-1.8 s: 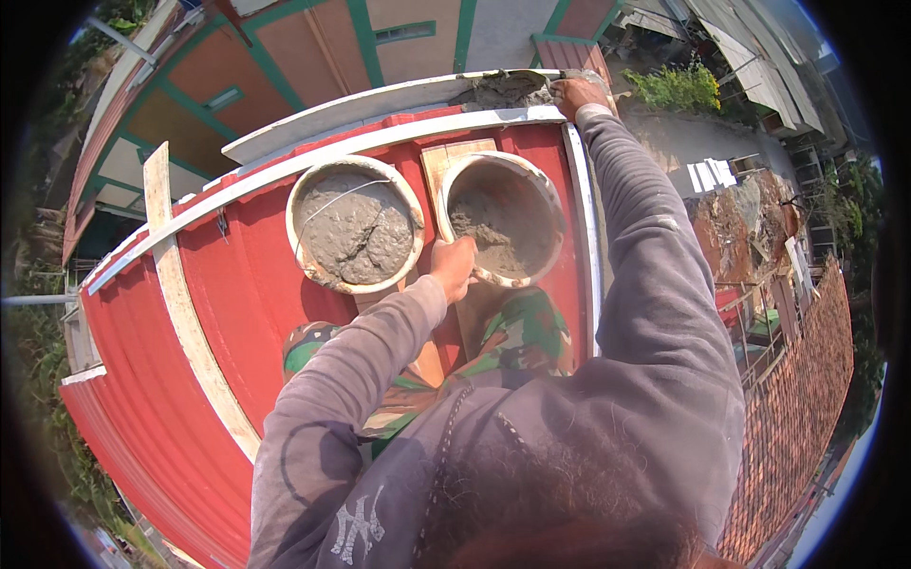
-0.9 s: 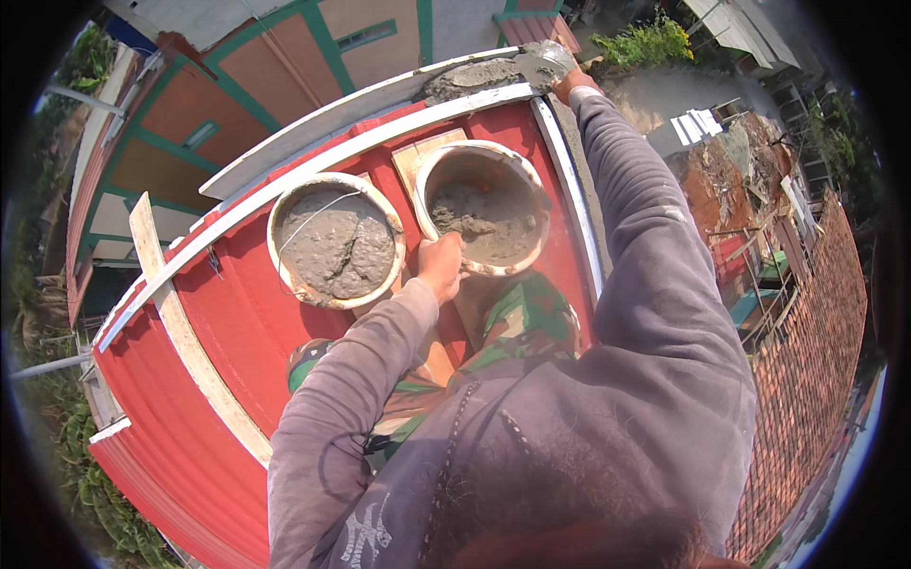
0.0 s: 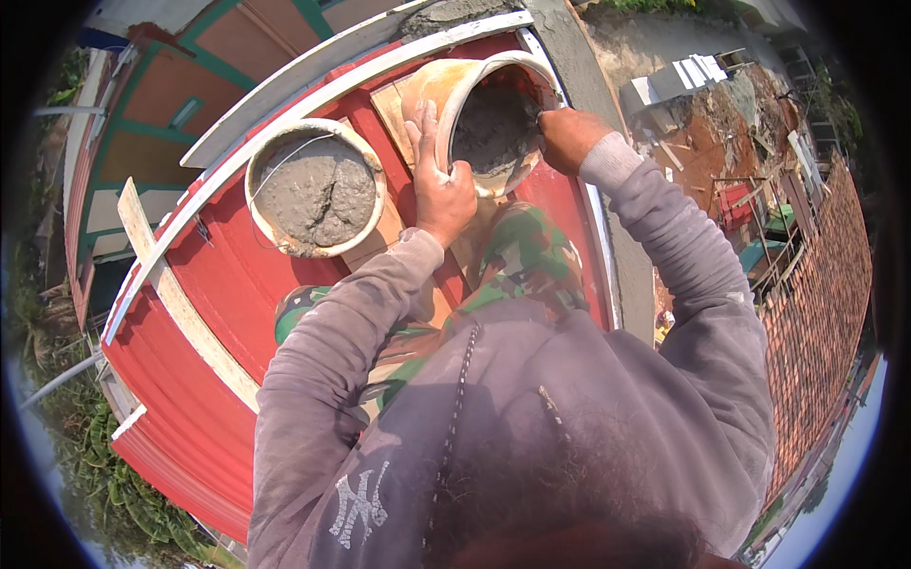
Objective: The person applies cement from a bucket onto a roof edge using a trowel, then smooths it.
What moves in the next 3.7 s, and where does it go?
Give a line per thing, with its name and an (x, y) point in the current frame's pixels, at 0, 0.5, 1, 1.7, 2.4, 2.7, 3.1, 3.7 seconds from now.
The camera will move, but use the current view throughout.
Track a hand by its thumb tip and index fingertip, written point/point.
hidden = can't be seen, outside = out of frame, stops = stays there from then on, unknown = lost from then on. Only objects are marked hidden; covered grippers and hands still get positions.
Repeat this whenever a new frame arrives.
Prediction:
steel trowel with pale handle: (524, 131) (492, 150) outside (525, 22) outside (557, 12) (528, 126) (524, 65)
orange-white cement bucket, nearly empty: (484, 122) (480, 116) (463, 138) (463, 140) (464, 140) (469, 135) (485, 115) (490, 82)
left hand: (453, 165)/(432, 106) (454, 163)/(444, 139) (442, 177)/(437, 171) (440, 179)/(440, 176) (442, 177)/(441, 175) (450, 168)/(449, 166) (458, 161)/(444, 143) (453, 136)/(443, 93)
right hand: (552, 140)/(556, 137) (528, 162)/(522, 173) (569, 18)/(568, 14) (539, 42)/(548, 36) (558, 14)/(563, 9) (572, 44)/(581, 39) (542, 161)/(552, 138) (543, 122)/(544, 95)

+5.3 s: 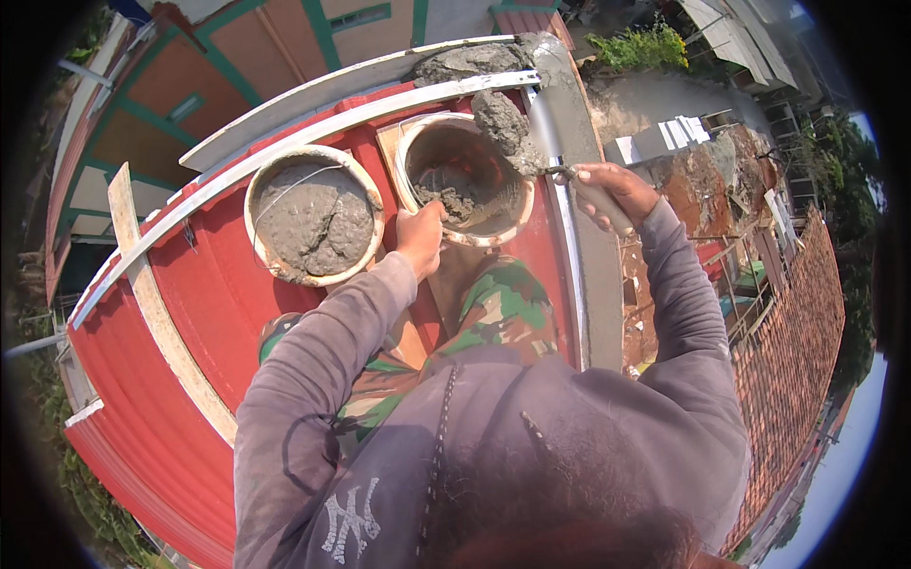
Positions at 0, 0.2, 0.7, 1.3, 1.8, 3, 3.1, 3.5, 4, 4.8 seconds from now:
steel trowel with pale handle: (537, 159) (559, 73) (509, 76) (531, 65) (492, 68) (515, 117) (484, 161) (519, 198) (506, 113) (504, 164)
orange-white cement bucket, nearly empty: (464, 179) (463, 183) (459, 187) (464, 187) (467, 184) (486, 119) (476, 120) (483, 125) (487, 110) (494, 119)
left hand: (441, 212)/(439, 205) (437, 212)/(434, 207) (432, 219)/(430, 213) (434, 218)/(431, 214) (437, 217)/(434, 211) (442, 174)/(418, 110) (438, 168)/(414, 106) (441, 163)/(430, 118) (440, 171)/(441, 179) (438, 166)/(424, 99)
right hand: (582, 172)/(562, 181) (575, 94)/(568, 97) (522, 90)/(525, 94) (539, 74)/(537, 90) (497, 75)/(495, 91) (529, 202)/(525, 160) (520, 212)/(515, 170) (541, 222)/(535, 211) (529, 182)/(521, 143) (544, 209)/(537, 172)

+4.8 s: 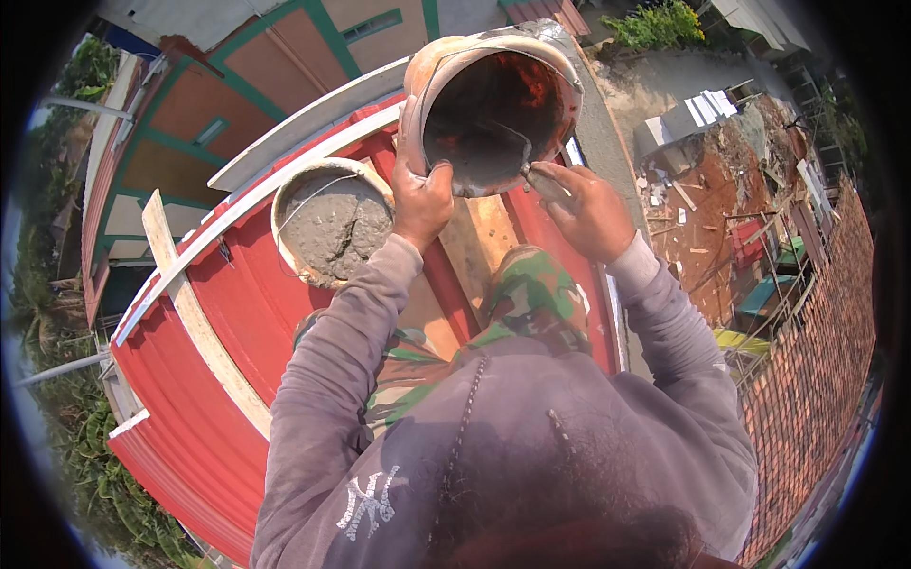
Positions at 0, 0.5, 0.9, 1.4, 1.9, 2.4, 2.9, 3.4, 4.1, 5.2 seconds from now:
steel trowel with pale handle: (510, 156) (522, 158) (484, 149) (522, 46) (504, 66) (539, 53) (518, 54) (504, 25) (503, 58) (530, 22)
orange-white cement bucket, nearly empty: (492, 114) (493, 113) (477, 109) (295, 92) (309, 83) (314, 88) (327, 85) (326, 83) (338, 87) (343, 90)
left hand: (445, 166)/(422, 103) (443, 175)/(429, 121) (441, 163)/(433, 146) (301, 137)/(287, 138) (307, 137)/(292, 132) (305, 146)/(291, 137) (319, 145)/(298, 131) (318, 141)/(297, 128) (329, 143)/(305, 128) (326, 150)/(316, 136)
right hand: (554, 198)/(543, 161) (557, 179)/(557, 190) (544, 176)/(516, 166) (539, 80)/(537, 66) (514, 86)/(515, 92) (547, 62)/(556, 64) (525, 64)/(527, 77) (530, 41)/(526, 36) (513, 68)/(526, 62) (570, 33)/(555, 23)

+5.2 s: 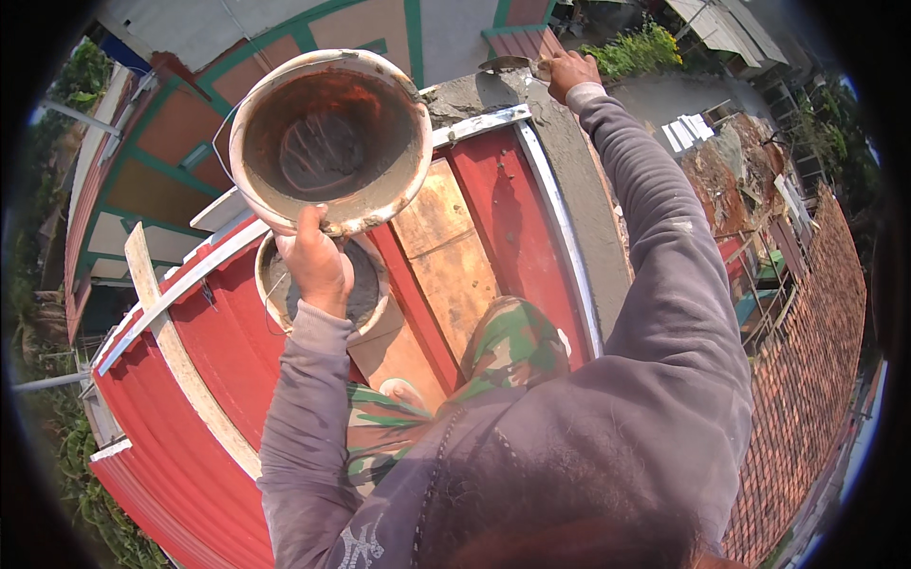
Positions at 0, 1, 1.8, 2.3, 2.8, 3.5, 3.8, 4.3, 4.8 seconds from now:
steel trowel with pale handle: (520, 65) (530, 99) (560, 105) (558, 121) (565, 120) (566, 127) (569, 133) (564, 119) (574, 153)
orange-white cement bucket, nearly empty: (330, 144) (345, 144) (353, 147) (356, 151) (369, 150) (367, 152) (372, 153) (375, 156) (399, 161)
left hand: (312, 207)/(302, 192) (326, 207)/(310, 187) (327, 208)/(321, 196) (328, 210)/(323, 203) (338, 209)/(335, 200) (334, 212)/(328, 199) (342, 210)/(333, 197) (343, 213)/(335, 200) (366, 211)/(356, 195)
right hand: (559, 78)/(545, 67) (540, 117)/(552, 107) (566, 125)/(578, 124) (566, 144)/(578, 140) (574, 149)/(585, 138) (572, 149)/(581, 139) (578, 161)/(590, 154) (569, 138)/(581, 136) (576, 178)/(585, 179)

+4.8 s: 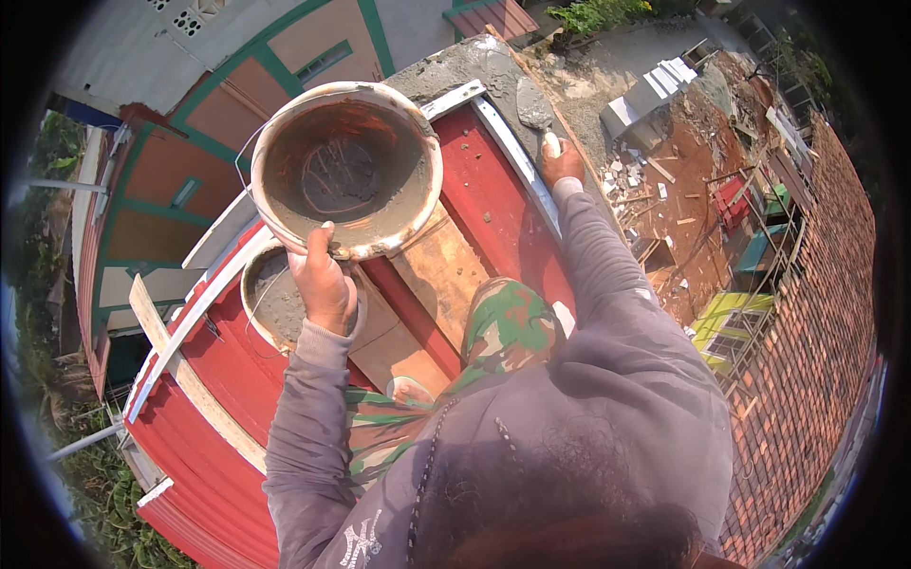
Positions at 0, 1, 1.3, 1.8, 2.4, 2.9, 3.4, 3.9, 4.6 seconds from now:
steel trowel with pale handle: (539, 118) (580, 246) (590, 244) (704, 153) (466, 239) (453, 238) (473, 235) (515, 221) (520, 240)
orange-white cement bucket, nearly empty: (346, 171) (501, 232) (505, 259) hidden hidden hidden hidden hidden hidden
orange-white cement bucket, full: (303, 299) (303, 299) (303, 299) (303, 299) (303, 299) (303, 299) (306, 301) (317, 296) (418, 246)
left hand: (324, 228)/(313, 213) (432, 253)/(433, 232) (374, 240)/(366, 206) (233, 272)/(212, 237) (190, 300)/(200, 303) (196, 296)/(211, 289) (277, 313)/(278, 335) (270, 277)/(275, 303) (367, 211)/(362, 238)
right hand: (545, 144)/(556, 143) (552, 280)/(553, 261) (570, 287)/(565, 273) (719, 144)/(719, 149) (457, 296)/(470, 285) (446, 298)/(457, 287) (463, 295)/(469, 285) (518, 265)/(518, 258) (538, 264)/(543, 252)

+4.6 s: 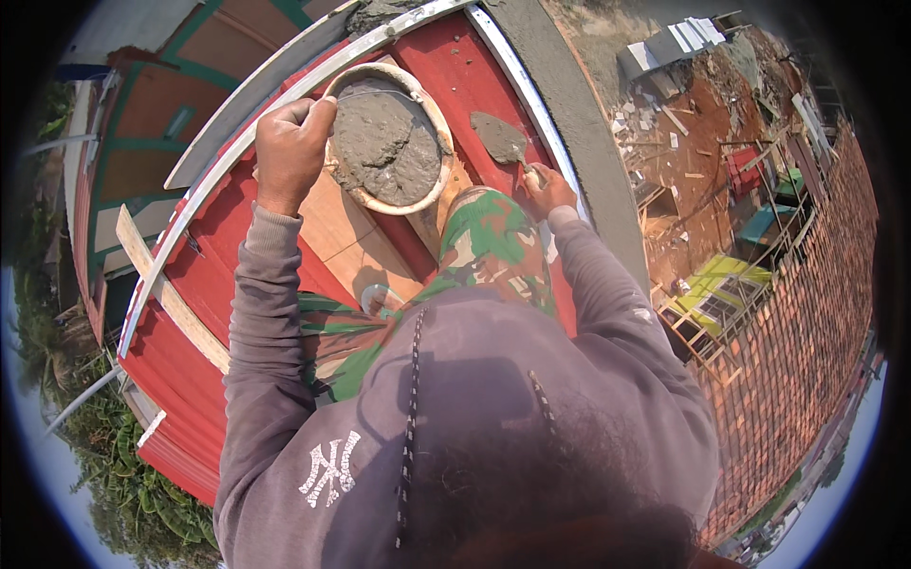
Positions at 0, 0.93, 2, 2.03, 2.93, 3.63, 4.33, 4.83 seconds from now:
steel trowel with pale handle: (510, 151) (471, 79) (462, 151) (466, 150) (493, 147) (445, 187) (466, 140) outside
orange-white cement bucket, full: (387, 139) (404, 152) (413, 148) (413, 148) (413, 147) (418, 146) stops
left hand: (328, 100)/(324, 129) (364, 120)/(355, 117) (297, 189)/(283, 167) (296, 189)/(282, 168) (366, 153)/(370, 153) (364, 140)/(373, 146) (285, 113)/(271, 108) (285, 114)/(273, 111)
right hand: (527, 177)/(534, 166) (487, 102)/(495, 93) (491, 212)/(496, 181) (492, 211)/(496, 180) (524, 196)/(534, 178) (453, 205)/(457, 200) (512, 149)/(517, 161) outside

